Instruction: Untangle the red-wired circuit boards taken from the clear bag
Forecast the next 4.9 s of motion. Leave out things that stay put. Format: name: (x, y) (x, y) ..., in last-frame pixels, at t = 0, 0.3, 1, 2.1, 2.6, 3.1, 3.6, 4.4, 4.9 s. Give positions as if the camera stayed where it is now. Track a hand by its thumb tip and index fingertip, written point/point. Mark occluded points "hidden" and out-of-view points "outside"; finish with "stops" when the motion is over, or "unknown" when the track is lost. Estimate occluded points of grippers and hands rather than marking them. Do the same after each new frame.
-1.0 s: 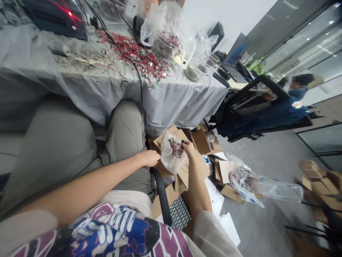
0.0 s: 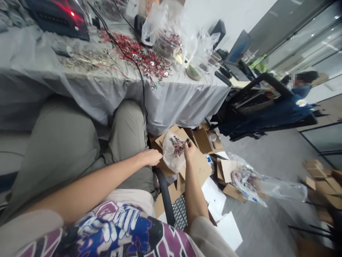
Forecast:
right hand: (182, 141)/(184, 142) (183, 141)/(185, 141) (187, 138)/(188, 141) (182, 148)/(184, 148) (176, 146)/(178, 147) (178, 145)/(180, 145) (179, 144)/(182, 146) (180, 144)/(183, 146) (184, 142)/(186, 144)

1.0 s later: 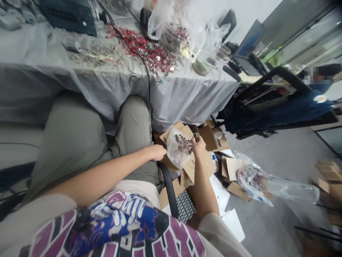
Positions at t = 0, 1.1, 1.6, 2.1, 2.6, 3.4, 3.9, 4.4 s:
right hand: (190, 135)/(191, 137) (185, 144)/(187, 144) (180, 143)/(181, 143) (181, 142)/(183, 142) (182, 141)/(185, 142) (183, 140)/(186, 142) (187, 138)/(189, 140) (190, 136)/(192, 135)

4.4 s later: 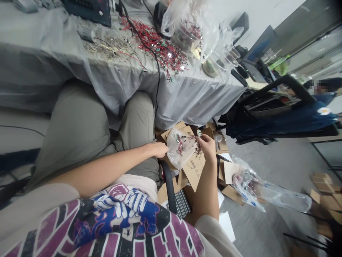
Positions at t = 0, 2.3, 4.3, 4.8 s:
bunch of red-wired circuit boards: (194, 143) (209, 141) (188, 152) (185, 151)
right hand: (193, 136)/(194, 135) (216, 133)/(217, 131) (190, 146)/(191, 149) unknown

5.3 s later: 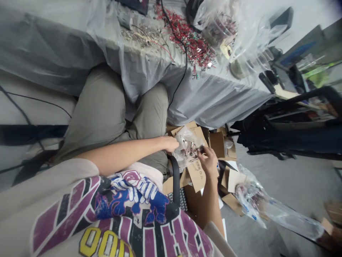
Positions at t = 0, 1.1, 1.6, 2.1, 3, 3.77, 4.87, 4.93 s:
bunch of red-wired circuit boards: (192, 152) (197, 152) (218, 155) (198, 151) (193, 147) (195, 147) (197, 153) (193, 153)
left hand: (175, 154)/(174, 150) (188, 156)/(187, 153) (186, 150)/(183, 147) (185, 151)/(182, 149) (181, 152)/(179, 148) (181, 154)/(179, 152) (183, 151)/(179, 149) (183, 151)/(179, 149)
right hand: (201, 151)/(203, 148) (204, 151)/(205, 145) (226, 154)/(226, 150) (204, 150)/(205, 145) (204, 143)/(200, 140) (204, 142)/(203, 141) (203, 149)/(203, 147) (197, 148)/(199, 146)

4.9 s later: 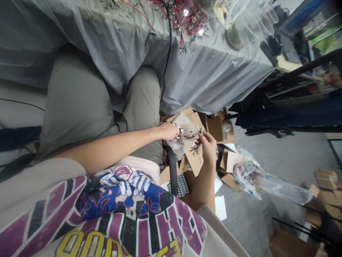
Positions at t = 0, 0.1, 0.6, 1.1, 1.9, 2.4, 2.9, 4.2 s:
bunch of red-wired circuit boards: (193, 139) (190, 139) (196, 132) (186, 143) (185, 143) (180, 144) (180, 145) (201, 139)
left hand: (179, 138)/(175, 137) (179, 138)/(175, 137) (178, 141)/(175, 139) (182, 139)/(177, 138) (184, 138)/(179, 138) (186, 137)/(179, 136) (186, 137)/(180, 137) (179, 137)/(176, 136)
right hand: (199, 134)/(200, 132) (194, 134)/(195, 131) (203, 125)/(203, 123) (188, 135)/(188, 138) (187, 137)/(186, 139) (181, 140)/(180, 141) (180, 139)/(179, 141) (210, 136)/(205, 130)

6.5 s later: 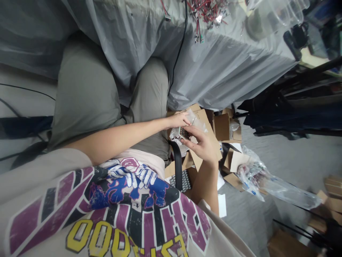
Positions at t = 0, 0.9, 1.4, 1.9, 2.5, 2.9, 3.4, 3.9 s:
bunch of red-wired circuit boards: (183, 134) (191, 134) (189, 134) (184, 133) (187, 132) (200, 136) (203, 136) (203, 134)
right hand: (181, 141)/(181, 129) (196, 139)/(200, 127) (195, 138)/(199, 127) (188, 135)/(191, 126) (191, 132)/(194, 124) (203, 130)/(204, 125) (210, 130)/(212, 125) (208, 129)/(212, 120)

